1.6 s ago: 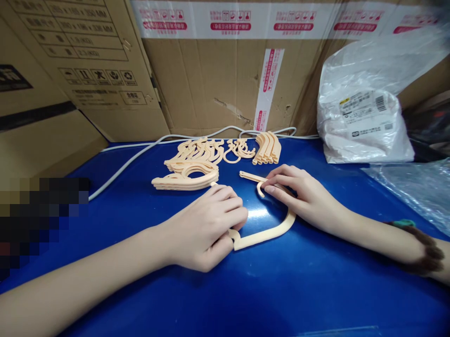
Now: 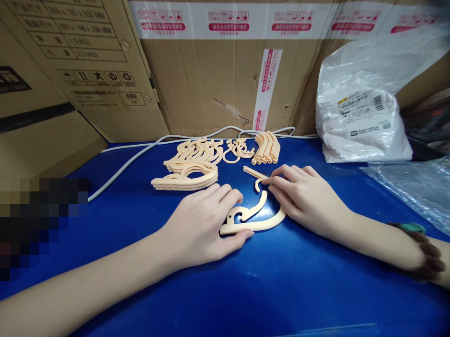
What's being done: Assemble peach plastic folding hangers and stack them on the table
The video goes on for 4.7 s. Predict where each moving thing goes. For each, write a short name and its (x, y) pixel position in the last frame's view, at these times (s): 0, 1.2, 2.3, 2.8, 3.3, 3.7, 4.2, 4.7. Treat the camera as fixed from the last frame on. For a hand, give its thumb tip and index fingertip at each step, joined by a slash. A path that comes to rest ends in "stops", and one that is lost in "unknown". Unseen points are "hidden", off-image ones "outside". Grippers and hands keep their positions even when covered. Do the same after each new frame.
peach plastic folding hanger: (264, 219) (264, 220) (258, 211) (236, 221) (234, 216) (231, 217) stops
left hand: (249, 229)/(240, 210) (247, 227)/(242, 217) (235, 203)/(230, 207) (236, 207)/(234, 202) (234, 203)/(236, 204) (232, 197)/(236, 199) (227, 198)/(229, 201) (231, 195)/(232, 196)
right hand: (271, 189)/(263, 185) (273, 191)/(263, 186) (268, 203)/(258, 201) (274, 235)/(252, 230) (269, 224)/(255, 220) (271, 236)/(255, 229) (269, 234)/(255, 229) (268, 230)/(255, 227)

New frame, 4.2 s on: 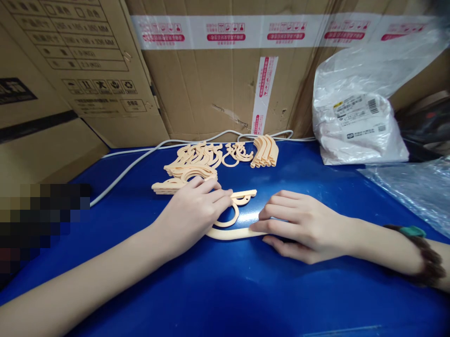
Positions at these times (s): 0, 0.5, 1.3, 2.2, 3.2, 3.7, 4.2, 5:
peach plastic folding hanger: (229, 219) (230, 218) (229, 214) (230, 214) (239, 217) (236, 213) (252, 225) (250, 213)
peach hanger extension arm: hidden hidden (198, 148) (200, 133) (288, 189) (273, 198) (285, 186) (273, 184)
left hand: (226, 202)/(229, 205) (230, 199)/(231, 200) (205, 159)/(193, 161) (213, 135)/(199, 140) (242, 205)/(230, 216) (237, 199)/(233, 203) (261, 243)/(260, 226) (254, 221)/(249, 223)
right hand: (268, 237)/(254, 232) (267, 233)/(254, 230) (270, 231)/(257, 229) (270, 228)/(258, 227) (279, 191)/(276, 195) (278, 196)/(278, 209) (274, 188)/(283, 183) (277, 190)/(268, 196)

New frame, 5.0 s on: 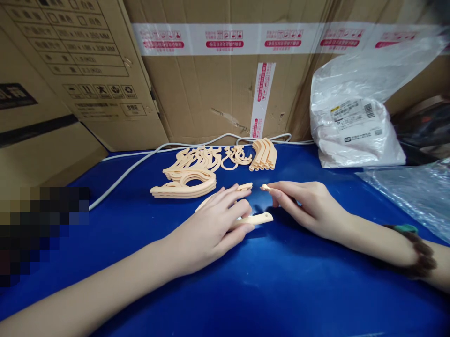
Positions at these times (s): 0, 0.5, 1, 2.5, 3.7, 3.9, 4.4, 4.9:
peach plastic folding hanger: (247, 218) (246, 211) (247, 208) (250, 214) (253, 218) (253, 218) (254, 219) (245, 239)
peach hanger extension arm: (270, 189) (266, 192) (269, 198) (276, 210) (280, 216) (280, 217) (282, 221) (295, 241)
left hand: (252, 226)/(247, 228) (248, 217)/(246, 220) (248, 214)/(245, 217) (247, 220)/(251, 221) (248, 225)/(245, 230) (250, 224)/(245, 229) (250, 225)/(244, 231) (243, 220)/(250, 216)
right hand: (275, 194)/(266, 201) (273, 197)/(261, 199) (269, 199)/(268, 210) (269, 215)/(270, 211) (267, 221)/(286, 219) (268, 222)/(288, 220) (268, 221)/(287, 220) (278, 263)/(296, 241)

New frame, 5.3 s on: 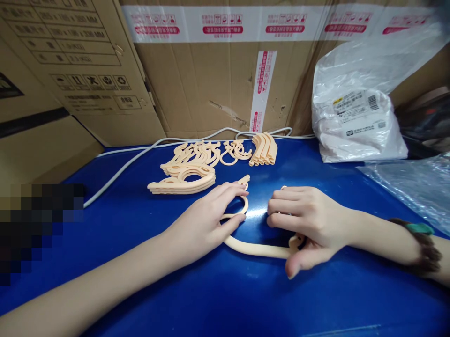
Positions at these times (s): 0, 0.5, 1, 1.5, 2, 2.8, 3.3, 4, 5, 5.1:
peach plastic folding hanger: (243, 239) (242, 236) (242, 241) (242, 223) (241, 222) (243, 221) (246, 217) (245, 217) (249, 220) (251, 222)
peach hanger extension arm: (295, 241) (294, 239) (250, 237) hidden hidden hidden (265, 202) (262, 202) hidden hidden
left hand: (244, 214)/(251, 198) (245, 215)/(250, 195) (244, 211)/(250, 195) (239, 205)/(249, 193) (239, 207)/(251, 195) (240, 210)/(252, 198) (241, 212)/(253, 199) (240, 202)/(251, 192) (246, 232)/(253, 187) (252, 241)/(251, 184)
right hand: (282, 281)/(278, 234) (264, 227)/(282, 215) (269, 289)/(262, 260) (272, 237)/(258, 240) (274, 234)/(258, 237) (272, 240)/(267, 241) (265, 239)/(264, 240) (264, 236)/(268, 237) (258, 245)/(249, 209) (260, 252)/(247, 215)

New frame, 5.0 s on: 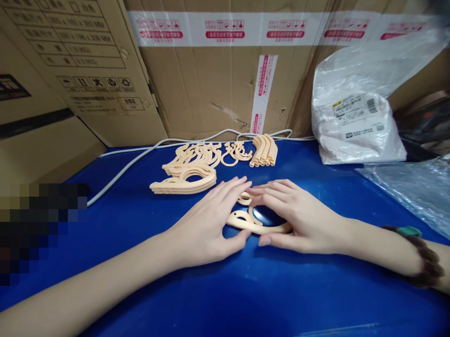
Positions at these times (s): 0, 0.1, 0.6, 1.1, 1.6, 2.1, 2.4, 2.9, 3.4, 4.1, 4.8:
peach plastic folding hanger: (250, 219) (251, 221) (254, 216) (195, 160) (186, 170) (187, 171) (188, 171) (188, 172) (187, 172) stops
left hand: (246, 231)/(253, 187) (252, 240)/(252, 184) (254, 239)/(252, 182) (191, 171)/(189, 116) (180, 184)/(186, 140) (182, 182)/(187, 148) (182, 182)/(187, 149) (180, 183)/(186, 150) (186, 185)/(189, 151) (186, 185)/(187, 150) (241, 234)/(251, 202)
right hand: (258, 244)/(249, 208) (260, 250)/(247, 214) (270, 193)/(262, 185) (273, 188)/(260, 187) (264, 203)/(255, 202) (261, 208)/(254, 206) (260, 209)/(254, 207) (259, 215)/(252, 206) (259, 214)/(251, 206) (260, 214)/(252, 206) (262, 203)/(258, 195)

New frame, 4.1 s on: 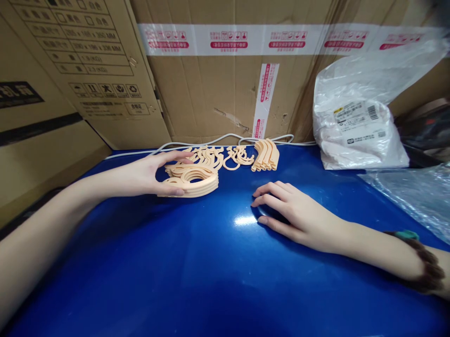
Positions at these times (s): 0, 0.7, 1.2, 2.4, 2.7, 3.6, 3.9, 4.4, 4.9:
peach plastic hanger hook: hidden (242, 150) (242, 150) (238, 147) (240, 137) (248, 217) (245, 219) (255, 227) (253, 229)
left hand: (190, 189)/(191, 155) (244, 239)/(254, 207) (244, 235)/(252, 205) (242, 235)/(249, 203) (237, 219)/(247, 208) (239, 223)/(253, 211) (236, 221)/(249, 214) (233, 221)/(251, 214) (238, 225)/(255, 214)
right hand: (262, 219)/(254, 210) (264, 208)/(260, 200) (263, 206)/(260, 198) (236, 150)/(242, 149) (239, 140)/(246, 142) (247, 223)/(260, 228) (242, 229)/(256, 230) (262, 170)/(275, 176) (269, 149)/(279, 152)

